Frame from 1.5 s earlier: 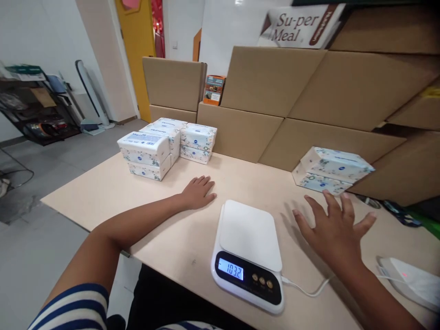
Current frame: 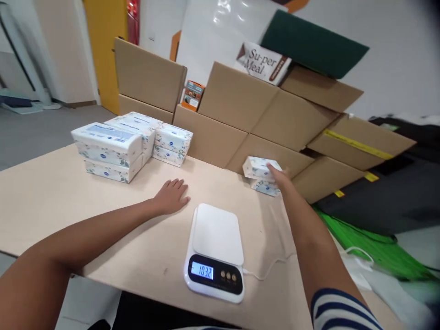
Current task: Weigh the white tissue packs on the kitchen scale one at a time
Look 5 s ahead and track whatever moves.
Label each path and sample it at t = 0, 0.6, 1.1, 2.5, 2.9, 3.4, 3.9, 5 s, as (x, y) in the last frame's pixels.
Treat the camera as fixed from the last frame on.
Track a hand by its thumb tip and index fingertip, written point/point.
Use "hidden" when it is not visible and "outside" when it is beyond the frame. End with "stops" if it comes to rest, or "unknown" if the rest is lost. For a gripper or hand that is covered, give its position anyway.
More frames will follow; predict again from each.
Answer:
white floral tissue pack: (262, 169) (240, 165) hidden (234, 215) (236, 220) (239, 223) (238, 222) (242, 222)
left hand: (188, 198)/(187, 188) (189, 197)/(188, 186) (189, 196)/(188, 185) (207, 194)/(224, 203) (201, 206)/(214, 194) (210, 210)/(219, 207) (217, 215)/(218, 218) (203, 200)/(217, 200)
right hand: (267, 164)/(274, 165) (245, 157)/(252, 157) unknown

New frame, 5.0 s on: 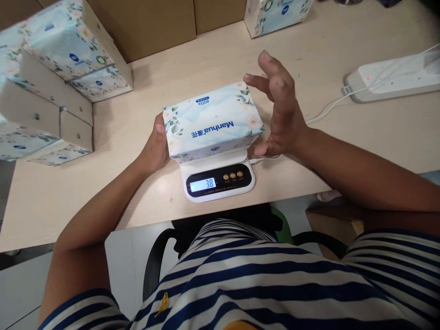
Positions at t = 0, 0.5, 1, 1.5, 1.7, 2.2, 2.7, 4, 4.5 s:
white floral tissue pack: (212, 122) (213, 124) (213, 124) (213, 124) (213, 123) (213, 123) (213, 123) (102, 121) (99, 122)
left hand: (153, 129)/(182, 112) (163, 133)/(182, 112) (161, 132)/(185, 114) (153, 114)/(180, 113) (138, 105)/(167, 105) (129, 112)/(168, 106) (141, 114)/(162, 108) (163, 125)/(181, 131) (164, 126)/(179, 133)
right hand: (252, 169)/(242, 100) (245, 169)/(251, 93) (252, 160)/(262, 89) (255, 156)/(263, 85) (257, 157)/(263, 79) (256, 153)/(263, 72) unknown

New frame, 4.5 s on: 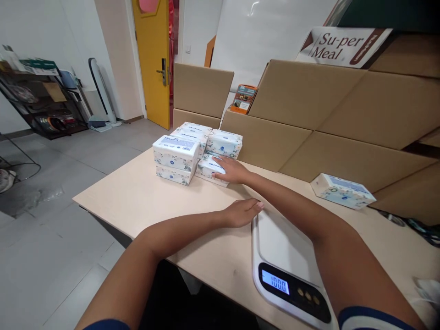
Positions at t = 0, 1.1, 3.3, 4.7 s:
white floral tissue pack: (212, 169) (211, 167) (221, 160) (221, 160)
white floral tissue pack: (342, 192) (342, 192) (337, 178) (308, 225)
left hand: (263, 203)/(261, 213) (264, 201)/(263, 209) (267, 196)/(263, 199) unknown
right hand: (211, 174)/(212, 158) (215, 173)/(210, 159) (365, 181)/(344, 181) (345, 260)/(332, 229)

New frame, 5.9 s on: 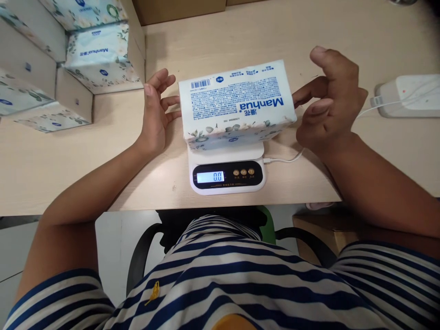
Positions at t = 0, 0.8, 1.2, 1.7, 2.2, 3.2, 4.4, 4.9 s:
white floral tissue pack: (237, 105) (237, 105) (237, 105) (226, 133) (203, 54) hidden (48, 7) hidden
left hand: (143, 79)/(167, 72) (145, 75)/(170, 75) (144, 82)/(171, 78) (150, 87)/(176, 87) unknown
right hand: (309, 114)/(306, 54) (315, 108)/(303, 55) (289, 132)/(284, 55) (245, 161)/(293, 77) (230, 75)/outside unknown

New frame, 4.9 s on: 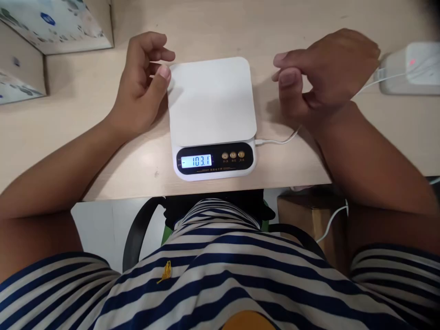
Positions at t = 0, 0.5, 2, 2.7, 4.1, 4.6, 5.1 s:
left hand: (168, 70)/(165, 43) (170, 77)/(170, 48) (176, 85)/(175, 56) (176, 89)/(177, 57) unknown

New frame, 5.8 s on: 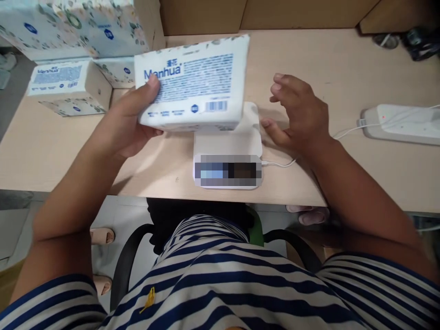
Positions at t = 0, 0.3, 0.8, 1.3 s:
white floral tissue pack: (192, 84) (225, 108) (236, 110) (240, 107)
right hand: (259, 121)/(264, 91) (249, 148)/(251, 102) (260, 148)/(261, 97) (271, 163)/(331, 86)

